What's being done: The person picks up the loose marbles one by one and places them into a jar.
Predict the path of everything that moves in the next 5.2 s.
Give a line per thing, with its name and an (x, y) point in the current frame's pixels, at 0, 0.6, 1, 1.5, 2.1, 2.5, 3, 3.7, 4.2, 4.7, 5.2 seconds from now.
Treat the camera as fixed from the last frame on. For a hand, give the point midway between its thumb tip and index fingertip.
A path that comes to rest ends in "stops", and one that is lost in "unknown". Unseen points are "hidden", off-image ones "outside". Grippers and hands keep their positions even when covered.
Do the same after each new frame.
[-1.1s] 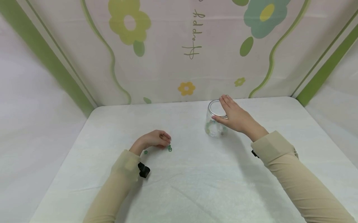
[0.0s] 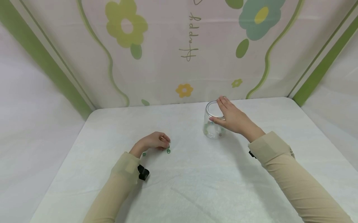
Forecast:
green glass marble: (168, 147) (180, 127) (195, 116) (208, 108) (211, 108) hidden hidden hidden hidden hidden hidden
left hand: (169, 145) (179, 125) (194, 112) (207, 105) (210, 104) (209, 105) (195, 117) (172, 137) (171, 147) (170, 149) (169, 150)

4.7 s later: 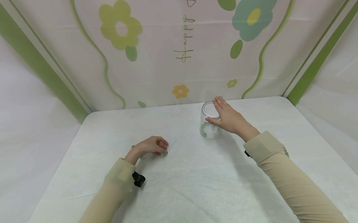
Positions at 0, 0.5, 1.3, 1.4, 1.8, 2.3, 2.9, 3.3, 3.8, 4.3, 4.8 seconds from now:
green glass marble: (166, 153) (166, 153) (170, 146) (172, 143) (182, 128) (198, 112) (207, 108) (207, 108) hidden hidden hidden
left hand: (167, 150) (166, 151) (170, 144) (172, 141) (181, 125) (197, 109) (205, 104) (206, 104) (207, 104) (193, 109) (168, 113)

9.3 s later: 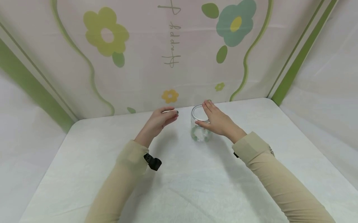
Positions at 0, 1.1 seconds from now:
green glass marble: (177, 112) (196, 109)
left hand: (175, 110) (194, 107)

